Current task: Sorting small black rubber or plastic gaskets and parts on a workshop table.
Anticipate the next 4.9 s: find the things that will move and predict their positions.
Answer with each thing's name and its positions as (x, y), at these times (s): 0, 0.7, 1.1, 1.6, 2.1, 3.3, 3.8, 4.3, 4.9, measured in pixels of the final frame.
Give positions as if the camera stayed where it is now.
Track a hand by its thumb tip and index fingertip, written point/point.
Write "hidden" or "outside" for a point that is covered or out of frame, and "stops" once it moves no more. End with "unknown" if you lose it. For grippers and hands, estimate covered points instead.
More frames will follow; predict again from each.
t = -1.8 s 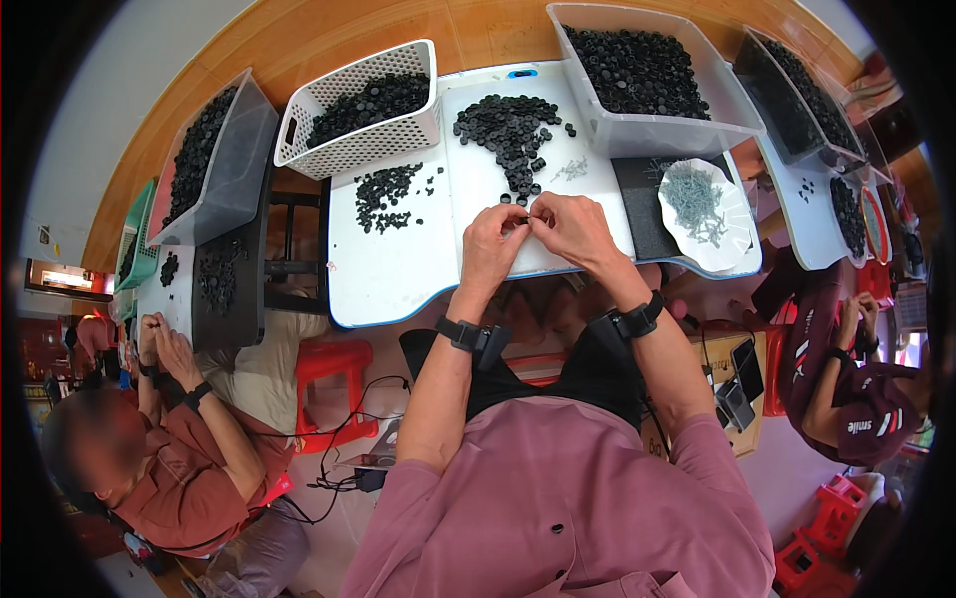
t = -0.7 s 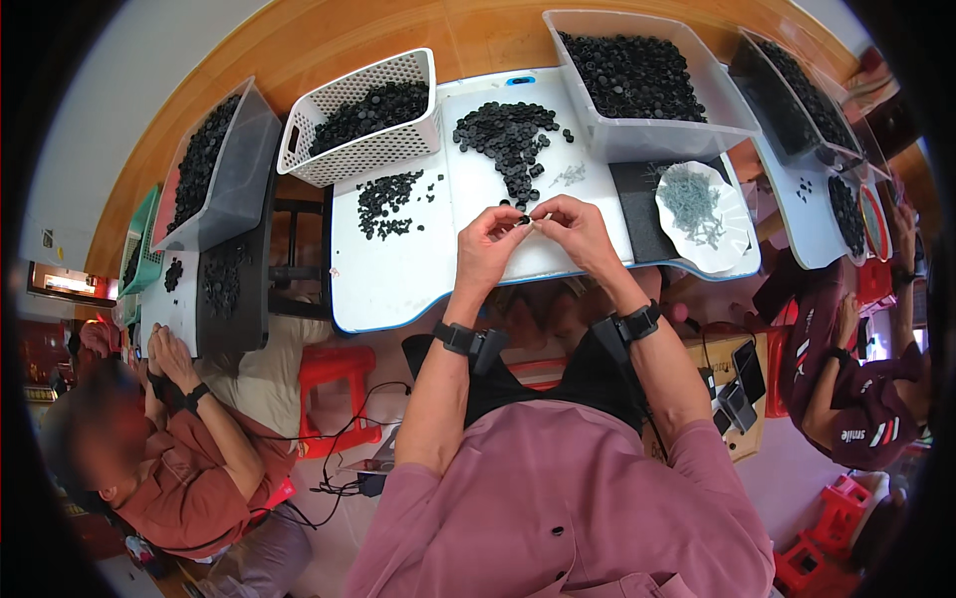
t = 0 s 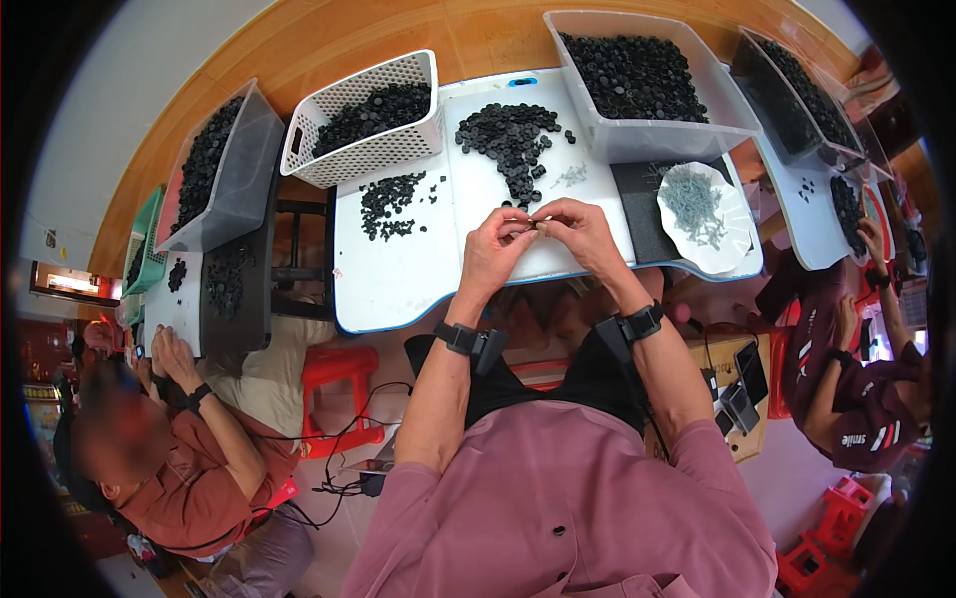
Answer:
small black round cap: (533, 224) (557, 212) (560, 212) hidden hidden hidden hidden hidden hidden
small black round cap: (506, 205) (506, 205) (521, 214) (530, 225) (531, 228) (531, 225) (528, 226) stops
left hand: (534, 232)/(525, 218) (509, 216)/(498, 194) (526, 225)/(516, 211) (533, 232)/(524, 218) (535, 236)/(526, 216) (531, 235)/(524, 218) stops
right hand: (541, 227)/(534, 218) (549, 219)/(543, 210) (550, 220)/(546, 209) (543, 225)/(539, 215) (542, 227)/(540, 219) (544, 226)/(539, 218) (541, 231)/(534, 222) (539, 234)/(534, 217) (563, 185)/(559, 183)

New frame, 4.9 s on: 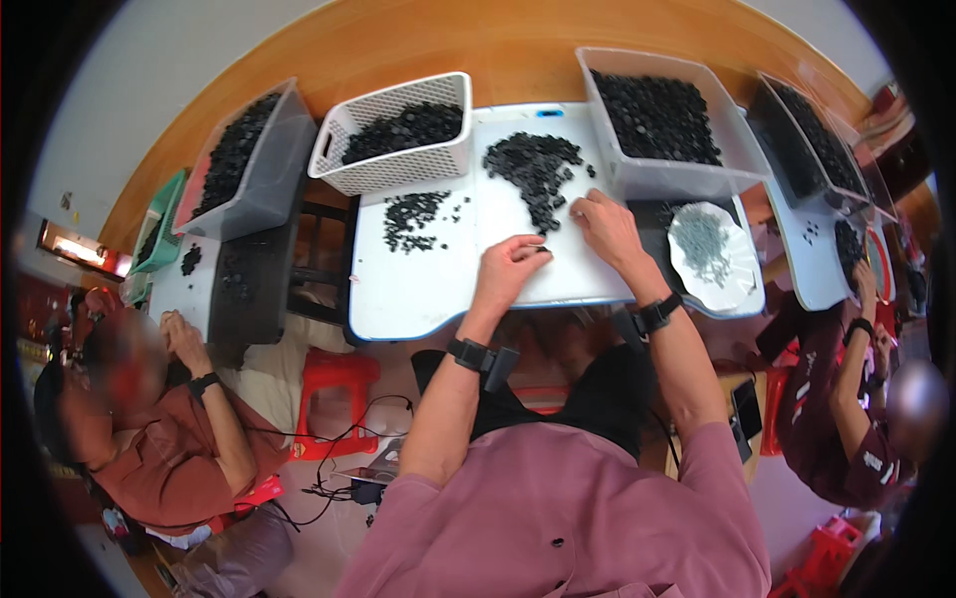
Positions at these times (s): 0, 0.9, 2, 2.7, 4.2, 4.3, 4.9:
small black round cap: hidden hidden (518, 224) (524, 233) (535, 249) stops
thin metal pin: hidden hidden (573, 226) (576, 227) (547, 248) (547, 248) hidden
left hand: (548, 256)/(544, 246) (429, 130)/(415, 103) (522, 233)/(514, 222) (528, 242)/(522, 228) (539, 255)/(538, 243) stops
right hand: (582, 217)/(578, 215) (575, 228)/(575, 225) (578, 230)/(577, 225) (578, 231)/(577, 227) (548, 248)/(546, 242) stops

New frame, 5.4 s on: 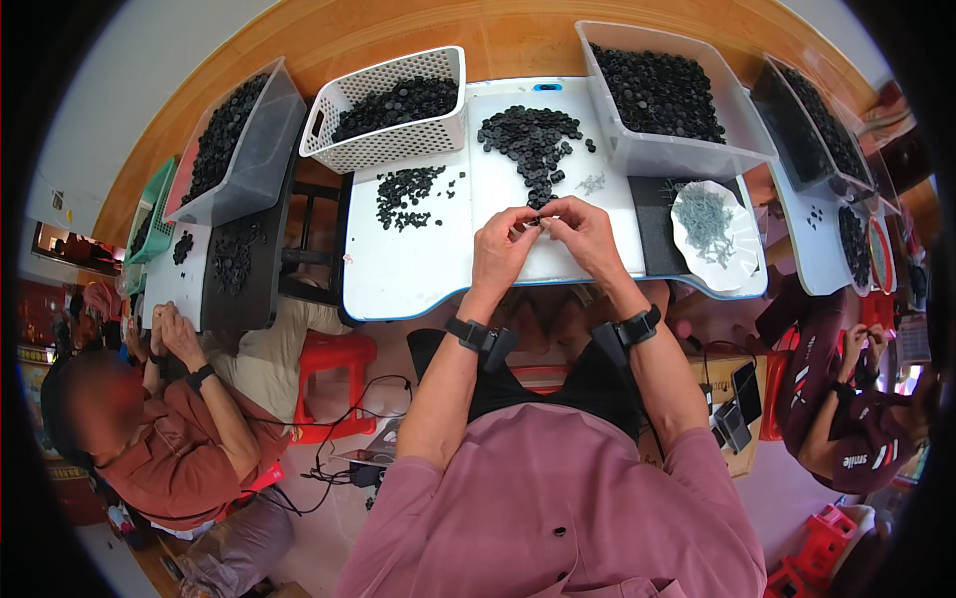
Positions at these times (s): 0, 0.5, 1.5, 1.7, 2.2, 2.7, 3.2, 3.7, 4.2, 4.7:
small black round cap: (536, 221) (576, 204) hidden hidden hidden hidden hidden hidden hidden hidden
left hand: (537, 228)/(532, 213) (527, 220)/(521, 197) (535, 219)/(528, 204) (535, 220)/(528, 205) (539, 224)/(532, 208) stops
right hand: (545, 221)/(542, 215) (561, 206)/(561, 200) (556, 214)/(556, 204) (554, 216)/(553, 206) (550, 217)/(549, 207) (550, 218)/(547, 210) (552, 220)/(546, 209) (553, 220)/(548, 212) (550, 223)/(546, 216) (546, 225)/(541, 210)

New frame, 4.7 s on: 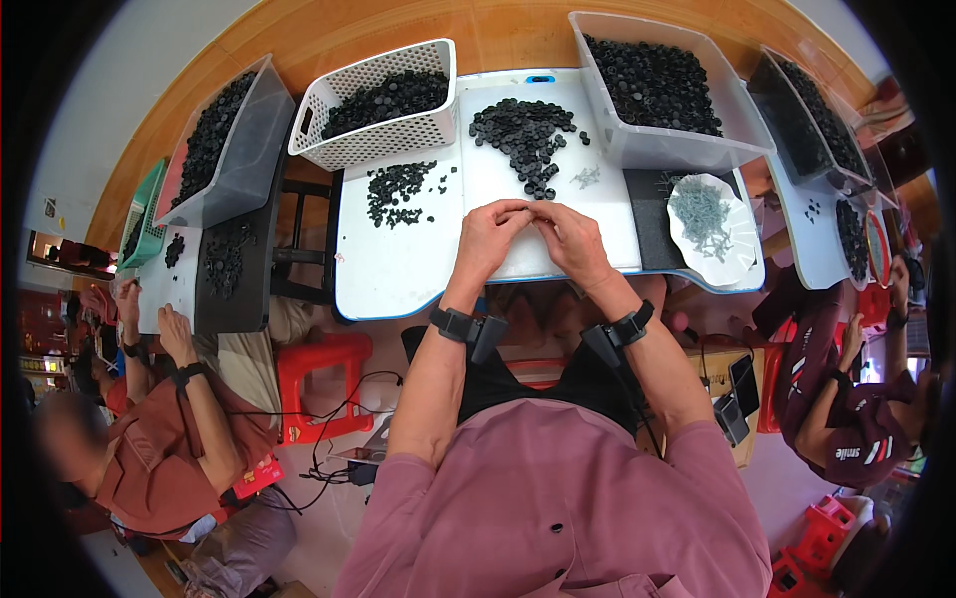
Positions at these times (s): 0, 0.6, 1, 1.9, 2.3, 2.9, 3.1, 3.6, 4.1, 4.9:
small black round cap: hidden hidden hidden hidden hidden hidden hidden (511, 175) (543, 208) (540, 212)
thin metal pin: hidden hidden hidden hidden hidden (566, 187) (569, 188) (565, 189) (552, 200) hidden
left hand: (530, 214)/(529, 205) (526, 216)/(522, 207) (530, 214)/(525, 202) (529, 213)/(524, 202) (527, 213)/(523, 203) (434, 107)/(417, 83) (513, 189)/(513, 171) (519, 183)/(507, 172) (545, 216)/(538, 201) (545, 217)/(537, 204)
right hand: (539, 219)/(534, 205) (590, 181)/(588, 174) (582, 184)/(574, 178) (575, 184)/(575, 185) (576, 191)/(572, 179) (569, 188)/(572, 185) (574, 188)/(576, 184) (568, 191)/(570, 187) (557, 200)/(555, 194) (550, 211)/(550, 206)

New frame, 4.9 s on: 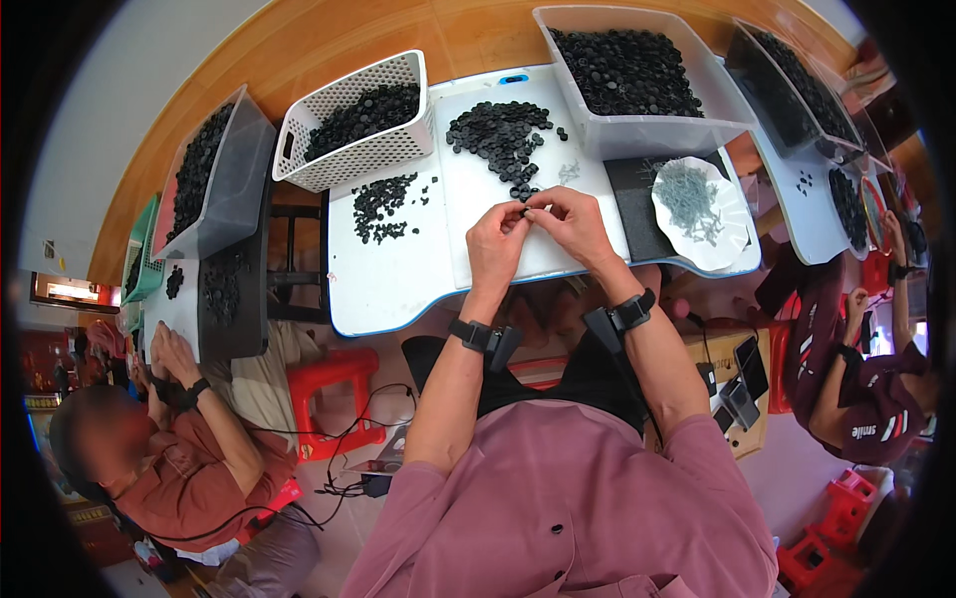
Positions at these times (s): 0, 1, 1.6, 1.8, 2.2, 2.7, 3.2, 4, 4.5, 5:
right hand: (533, 210)/(534, 205) (538, 209)/(531, 203) (549, 197)/(545, 189) (546, 201)/(542, 192) (545, 203)/(543, 192) (539, 207)/(538, 195) (539, 207)/(536, 197) (540, 206)/(536, 198) (540, 214)/(534, 208) (536, 216)/(530, 206)

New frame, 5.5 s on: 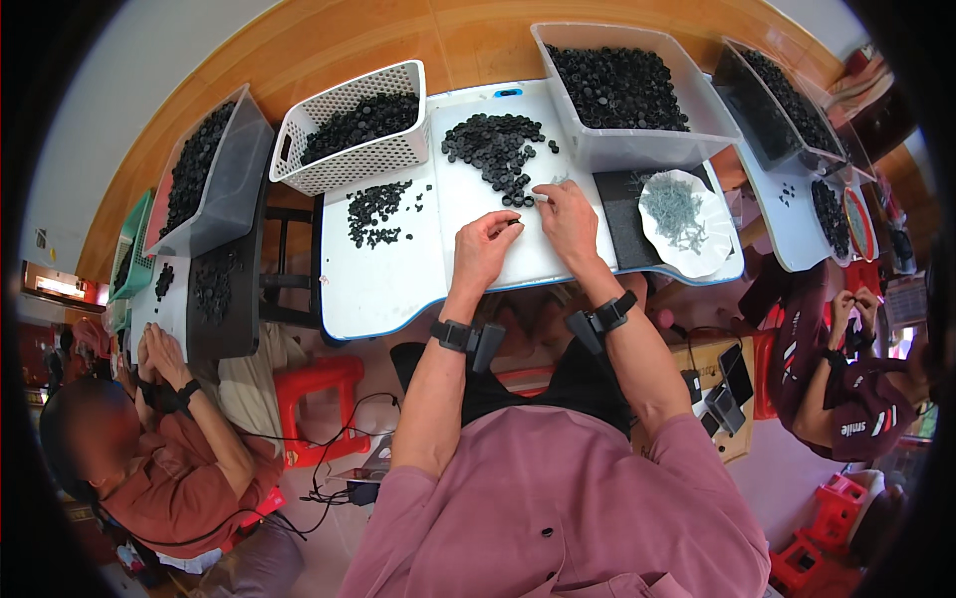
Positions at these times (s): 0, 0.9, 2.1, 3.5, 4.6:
small black round cap: hidden hidden (494, 194) (520, 218) (515, 215)
thin metal pin: hidden hidden (535, 197) (527, 217) (522, 211)
left hand: (519, 227)/(515, 218) (424, 145)/(408, 122) (501, 202)/(492, 191) (518, 223)/(513, 211) (519, 222)/(514, 210)
right hand: (541, 203)/(538, 193) (547, 198)/(546, 193) (540, 201)/(540, 194) (527, 219)/(525, 211) (527, 213)/(527, 209)

